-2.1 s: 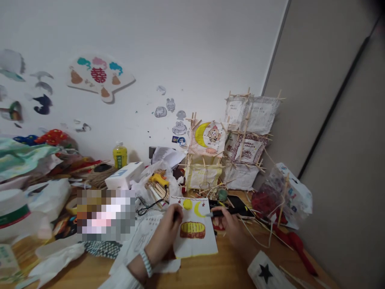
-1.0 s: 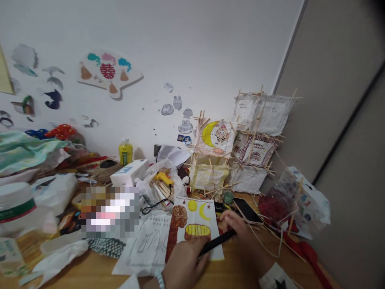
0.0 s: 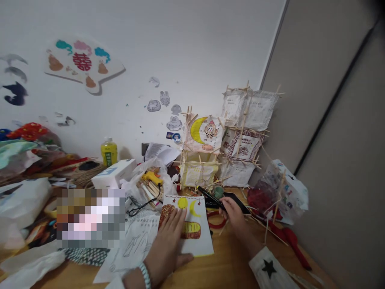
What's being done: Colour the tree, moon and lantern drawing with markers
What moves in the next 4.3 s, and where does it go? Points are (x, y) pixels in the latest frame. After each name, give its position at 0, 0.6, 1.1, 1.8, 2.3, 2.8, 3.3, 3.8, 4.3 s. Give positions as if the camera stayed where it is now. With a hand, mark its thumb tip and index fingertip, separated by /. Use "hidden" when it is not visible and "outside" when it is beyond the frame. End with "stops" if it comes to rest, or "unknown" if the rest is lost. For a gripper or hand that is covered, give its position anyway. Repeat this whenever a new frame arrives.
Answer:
coloured tree and moon drawing: (188, 226) (179, 210) (174, 203) (170, 202) (168, 212) (163, 216) stops
black marker with pale yellow tip: hidden (205, 230) (200, 224) (229, 204) (229, 222) (213, 214) (199, 224) (200, 230) (200, 230)
white sheet with line drawing and writing: (130, 243) (130, 243) (144, 245) (151, 257) (146, 259) (138, 262) (142, 267) stops
left hand: (188, 255)/(185, 210) (184, 236)/(179, 210) (175, 224)/(168, 200) (160, 215)/(162, 194) (156, 236)/(163, 203) outside/(180, 270) (180, 287)/(186, 269) (180, 286)/(186, 271) outside/(187, 273)
right hand: (221, 202)/(218, 203) (218, 210)/(212, 210) (203, 233)/(202, 228) (222, 202)/(222, 206) (233, 198)/(226, 209) (213, 209)/(209, 213) (182, 231)/(186, 235) (183, 236)/(191, 241) (183, 237)/(191, 242)

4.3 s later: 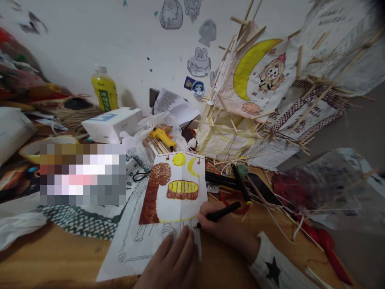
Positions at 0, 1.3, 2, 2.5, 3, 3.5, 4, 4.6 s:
left hand: (188, 270)/(198, 251) (193, 276)/(198, 249) (193, 276)/(198, 249) (193, 273)/(198, 248) (193, 275)/(198, 248) stops

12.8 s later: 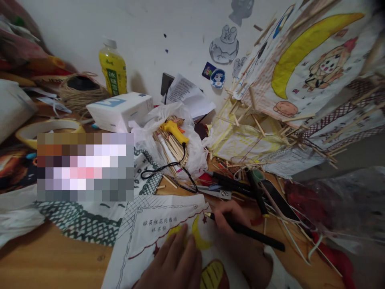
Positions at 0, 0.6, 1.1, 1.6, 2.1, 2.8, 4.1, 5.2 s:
black marker with pale yellow tip: (245, 231) (230, 224) (229, 226) (228, 226) (229, 226) (228, 224) stops
left hand: (194, 268)/(197, 248) (198, 281)/(194, 236) (199, 279)/(194, 238) (198, 278)/(194, 237) (198, 275)/(195, 237) (197, 274)/(195, 237) (198, 278)/(195, 237) (197, 272)/(195, 238)
right hand: (215, 212)/(214, 220) (206, 214)/(208, 227) stops

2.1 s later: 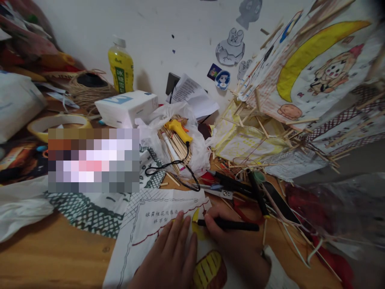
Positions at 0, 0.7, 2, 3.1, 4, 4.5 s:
left hand: (198, 271)/(196, 234) (198, 270)/(196, 235) (199, 274)/(195, 235) (198, 268)/(196, 235) (194, 261)/(195, 238) (193, 259)/(194, 237)

